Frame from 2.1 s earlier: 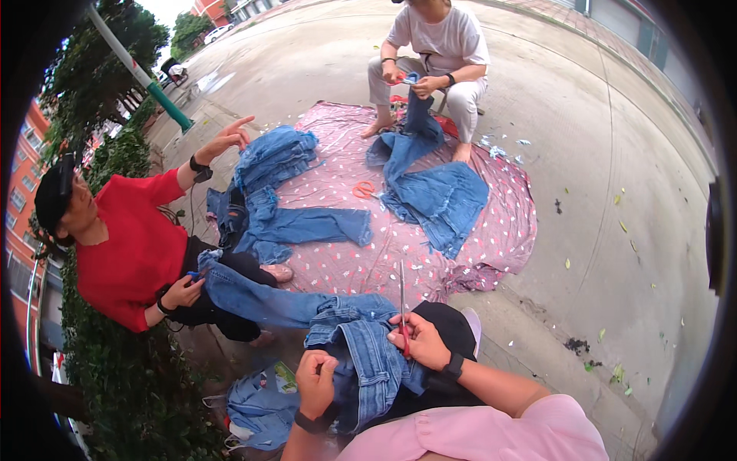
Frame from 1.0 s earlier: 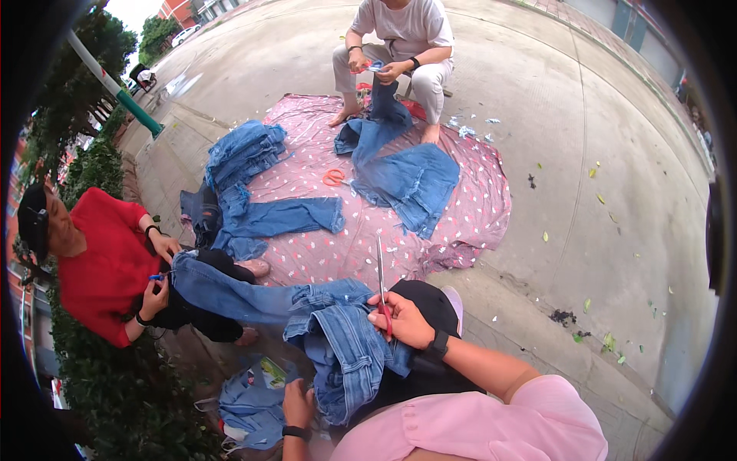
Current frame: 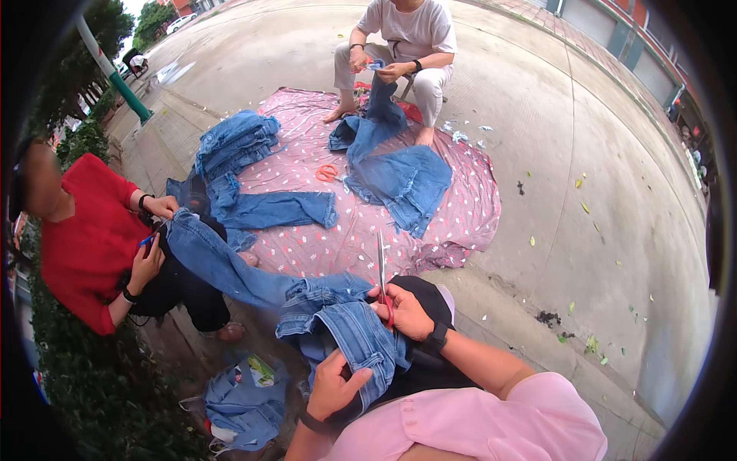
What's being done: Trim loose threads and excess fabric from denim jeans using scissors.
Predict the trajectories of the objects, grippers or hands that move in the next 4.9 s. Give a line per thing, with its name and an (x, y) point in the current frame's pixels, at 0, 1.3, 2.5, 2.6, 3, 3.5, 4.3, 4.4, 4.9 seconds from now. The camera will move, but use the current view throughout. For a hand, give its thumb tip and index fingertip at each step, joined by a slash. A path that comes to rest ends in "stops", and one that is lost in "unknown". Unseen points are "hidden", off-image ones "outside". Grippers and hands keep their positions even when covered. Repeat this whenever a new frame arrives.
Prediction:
red-handled scissors: (385, 288) (393, 276) (395, 281) (396, 279) (395, 282) (399, 281) (386, 322) (386, 327) (390, 320)
left hand: (369, 369)/(363, 352) (345, 336)/(342, 320) (348, 355)/(345, 335) (348, 355)/(345, 335) (349, 359)/(346, 344) (347, 360)/(343, 353) (366, 366)/(364, 362) (369, 364)/(366, 362) (371, 365)/(359, 355)
right hand: (372, 307)/(369, 298) (380, 293)/(376, 286) (386, 296)/(379, 286) (388, 295)/(380, 285) (387, 293)/(380, 286) (391, 298)/(385, 285) (374, 348)/(379, 328) stops

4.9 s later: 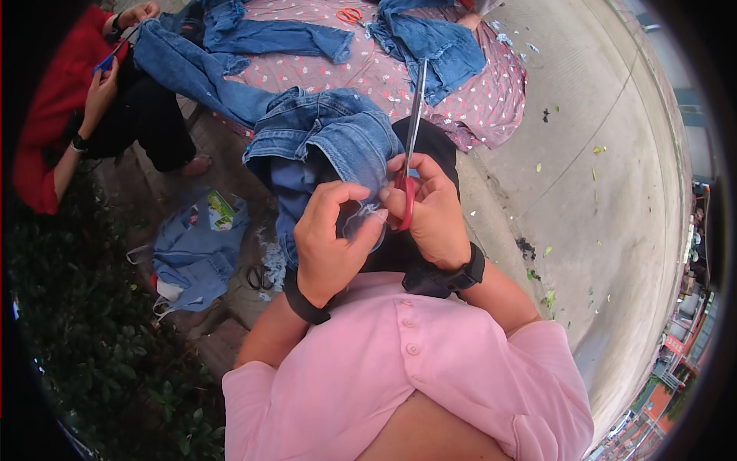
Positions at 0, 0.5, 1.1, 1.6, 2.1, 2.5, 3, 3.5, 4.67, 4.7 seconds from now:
red-handled scissors: (409, 159) (409, 159) (401, 166) (397, 173) (403, 230) (417, 248) (407, 249) (399, 248) (402, 199) (405, 199)
left hand: (369, 211)/(361, 192) (343, 207)/(338, 204) (326, 211)/(324, 218) (329, 218)/(331, 217) (320, 206)/(326, 210) (318, 204)/(323, 206) (317, 204)/(320, 202) (318, 209)/(319, 206) (300, 217)/(305, 215) (293, 221)/(298, 219)
right hand: (383, 194)/(386, 170) (374, 191)/(385, 164) (365, 198)/(377, 171) (363, 204)/(374, 177) (412, 272)/(395, 258) (459, 280)/(411, 288) (449, 268)/(406, 290) (439, 260)/(392, 286) (426, 233)/(379, 235) (425, 234)/(381, 233)

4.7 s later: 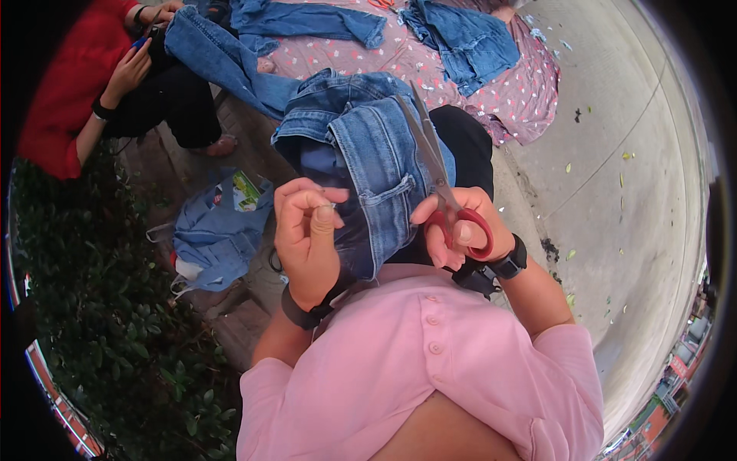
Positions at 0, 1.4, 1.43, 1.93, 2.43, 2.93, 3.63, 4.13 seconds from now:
red-handled scissors: (443, 190) (448, 161) (447, 161) (443, 158) (423, 163) (412, 159) (438, 121) (428, 132)
blue denim jeans: (366, 138) (364, 133) (364, 134) (361, 130) (363, 124) (360, 114) (363, 115) (345, 125)
left hand: (324, 205)/(329, 204) (383, 205)/(373, 196) (382, 205)/(374, 196) (394, 220)/(396, 202) (382, 215)/(372, 161) (379, 195)/(374, 157) (370, 161)/(365, 133) (374, 194)/(367, 150)
right hand: (463, 228)/(416, 223) (419, 186)/(424, 160) (418, 186)/(424, 160) (408, 192)/(415, 159) (387, 195)/(399, 163) (391, 186)/(402, 153) (406, 168)/(401, 131) (397, 176)/(393, 139)

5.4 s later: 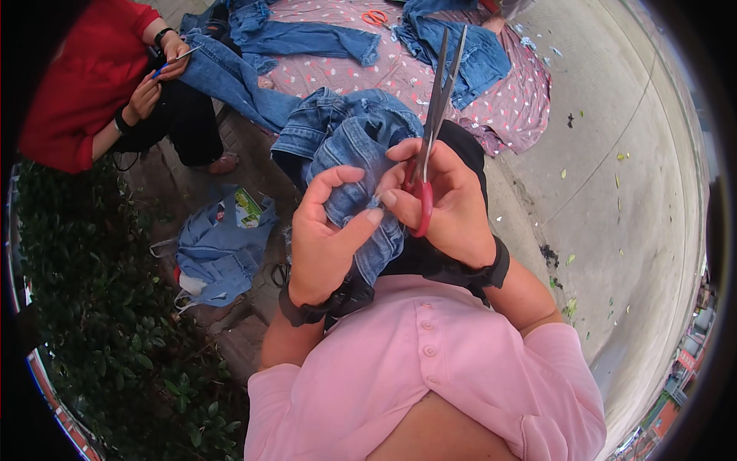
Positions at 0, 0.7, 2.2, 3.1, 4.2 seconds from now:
red-handled scissors: (425, 156) (438, 194) (417, 219) (416, 218) (424, 230)
blue denim jeans: (348, 141) (350, 141) (370, 142) stops
right hand: (388, 196)/(390, 153) (416, 233)/(421, 189) (432, 252)/(437, 213) (437, 247)/(438, 211) (434, 280)/(418, 246)

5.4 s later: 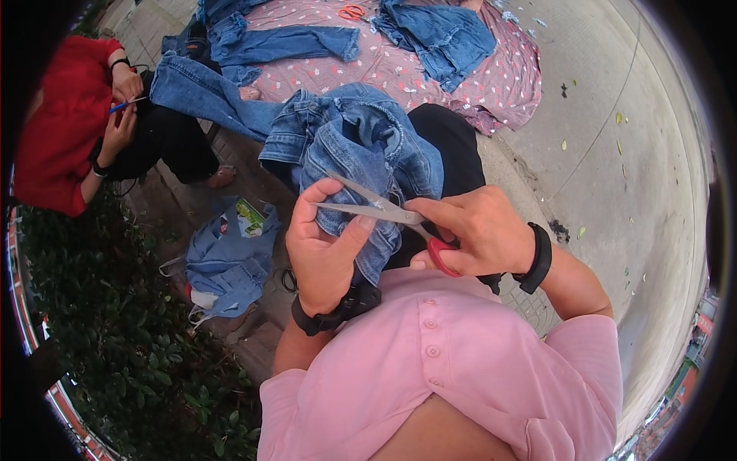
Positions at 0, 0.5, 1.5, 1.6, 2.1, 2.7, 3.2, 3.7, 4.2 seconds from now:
red-handled scissors: (408, 217) (411, 215) (411, 209) (409, 212) (407, 215) (411, 215) (422, 195) (439, 170) (422, 167)
blue denim jeans: (350, 138) (351, 140) (349, 139) (349, 140) (348, 141) (352, 141) (352, 146) (341, 150) (337, 150)
left hand: (368, 218)/(338, 182) (368, 219)/(339, 180) (370, 222)/(341, 179) (373, 222)/(342, 179) (374, 225)/(345, 182) (372, 225)/(346, 183) (368, 225)/(344, 184) (347, 227)/(334, 184) (356, 230)/(336, 184)
right hand: (429, 259)/(427, 219) (429, 256)/(422, 219) (425, 249)/(417, 193) (425, 248)/(415, 194) (427, 254)/(411, 197) (431, 247)/(420, 203) (427, 253)/(414, 194) (425, 215)/(412, 169) (407, 210)/(396, 170)

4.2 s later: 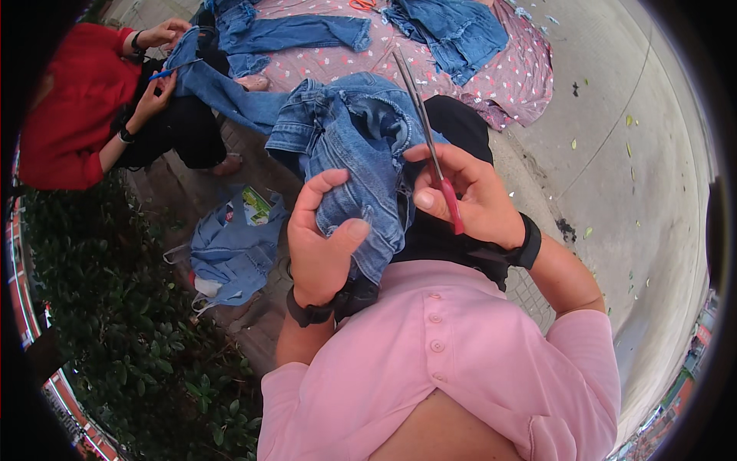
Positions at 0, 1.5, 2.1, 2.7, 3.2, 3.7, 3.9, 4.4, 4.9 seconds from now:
red-handled scissors: (434, 159) (401, 121) (400, 123) (399, 132) (410, 136) (436, 199) (441, 219) (426, 223) (419, 218)
blue denim jeans: (348, 138) (341, 129) (345, 130) (343, 133) (349, 132) (362, 129) stops
left hand: (364, 220)/(346, 173) (328, 169)/(332, 146) (347, 184)/(340, 168) (345, 187)/(342, 178) (343, 195)/(341, 186) (338, 198)/(341, 187) (341, 202)/(343, 193) stops
right hand: (417, 202)/(407, 161) (382, 143)/(382, 123) (382, 147)/(383, 127) (382, 151)/(385, 126) (391, 155)/(395, 128) (447, 242)/(421, 226) (464, 256)/(434, 249) (453, 260)/(424, 257) (440, 249)/(413, 248)

